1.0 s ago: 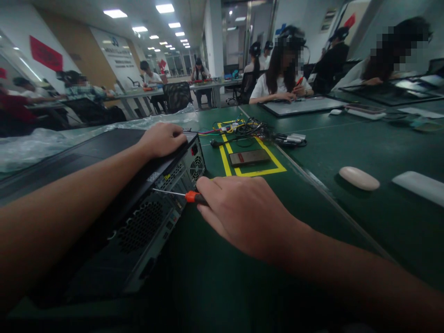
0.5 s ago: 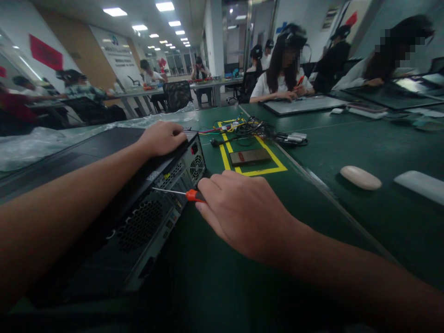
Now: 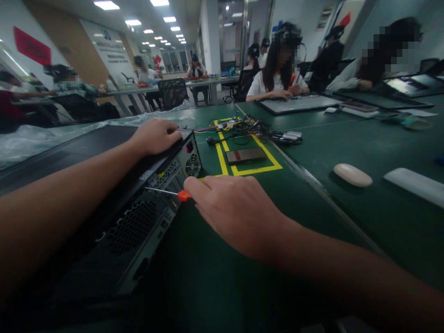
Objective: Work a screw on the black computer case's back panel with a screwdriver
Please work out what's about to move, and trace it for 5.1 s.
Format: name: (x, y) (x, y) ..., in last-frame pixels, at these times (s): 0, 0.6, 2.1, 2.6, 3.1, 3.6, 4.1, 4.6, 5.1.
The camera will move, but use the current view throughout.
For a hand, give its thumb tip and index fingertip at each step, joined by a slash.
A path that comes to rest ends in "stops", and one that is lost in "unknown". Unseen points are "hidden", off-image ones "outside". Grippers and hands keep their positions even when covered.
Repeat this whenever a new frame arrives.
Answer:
orange and black handled screwdriver: (183, 195) (181, 195) (180, 198) (181, 196) (180, 197) (182, 197) (182, 197) (181, 197) (166, 191)
left hand: (179, 133)/(177, 139) (179, 133)/(172, 139) (197, 131)/(194, 126) (197, 133)/(191, 138) stops
right hand: (195, 194)/(197, 201) (193, 190)/(194, 196) (193, 196)/(186, 192) (193, 191)/(194, 196) (189, 193)/(187, 191) (195, 191)/(194, 198) (196, 188)/(193, 194) (194, 194)/(189, 193) (189, 201)/(174, 192)

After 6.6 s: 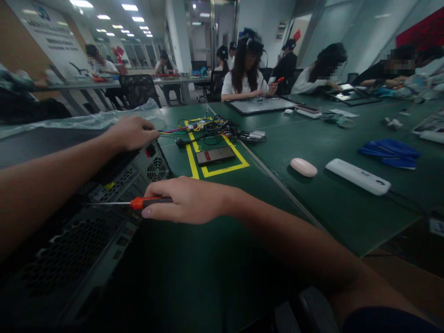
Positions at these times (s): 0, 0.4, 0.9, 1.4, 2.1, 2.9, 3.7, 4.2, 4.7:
orange and black handled screwdriver: (137, 203) (135, 204) (113, 205) (129, 205) (129, 209) (127, 208) (125, 210) (131, 206) (130, 204)
right hand: (138, 215)/(150, 213) (138, 212)/(147, 212) (139, 206)/(132, 206) (138, 202)/(147, 208) (140, 200)/(144, 203) (139, 200)/(145, 207) (137, 206)/(139, 205) (145, 199)/(145, 205) (137, 202)/(148, 207)

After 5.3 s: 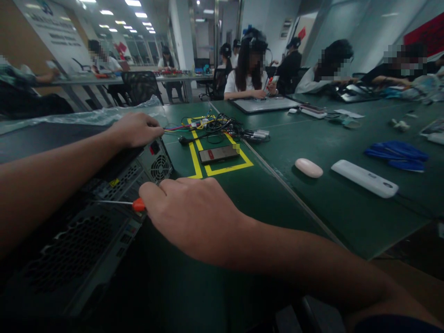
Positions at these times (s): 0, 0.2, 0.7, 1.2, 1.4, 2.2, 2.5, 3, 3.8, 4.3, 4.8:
right hand: (152, 197)/(155, 205) (152, 200)/(156, 206) (148, 203)/(154, 209) (146, 202)/(148, 203) (145, 201)/(144, 201) (143, 207)/(157, 216) (149, 202)/(147, 201) (151, 199)/(153, 201) (153, 198)/(157, 202) (148, 206)/(159, 211) (152, 200)/(150, 200)

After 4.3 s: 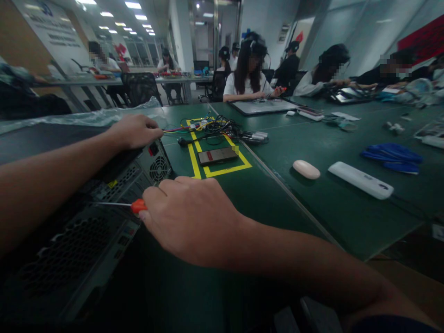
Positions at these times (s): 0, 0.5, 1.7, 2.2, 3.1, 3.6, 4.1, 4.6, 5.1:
right hand: (147, 207)/(157, 211) (151, 201)/(149, 201) (149, 200)/(152, 206) (145, 205)/(152, 208) (143, 201)/(142, 202) (145, 199)/(149, 206) (134, 208)/(158, 208) (150, 197)/(151, 200) (151, 198)/(154, 202)

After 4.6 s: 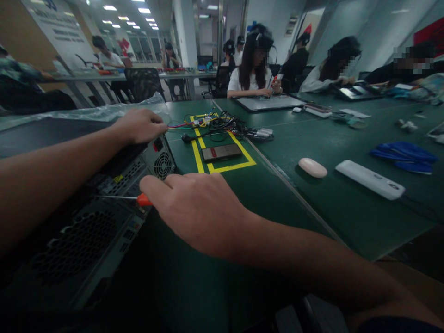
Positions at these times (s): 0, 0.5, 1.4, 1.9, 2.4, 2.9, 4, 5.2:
orange and black handled screwdriver: (143, 200) (143, 200) (139, 200) (134, 203) (136, 202) (138, 201) (142, 197) (143, 203)
right hand: (156, 192)/(157, 195) (157, 193)/(160, 197) (148, 200)/(157, 205) (144, 198)/(149, 201) (145, 200)/(156, 206) (149, 197)/(149, 195) (152, 193)/(154, 195) (150, 202)/(160, 207)

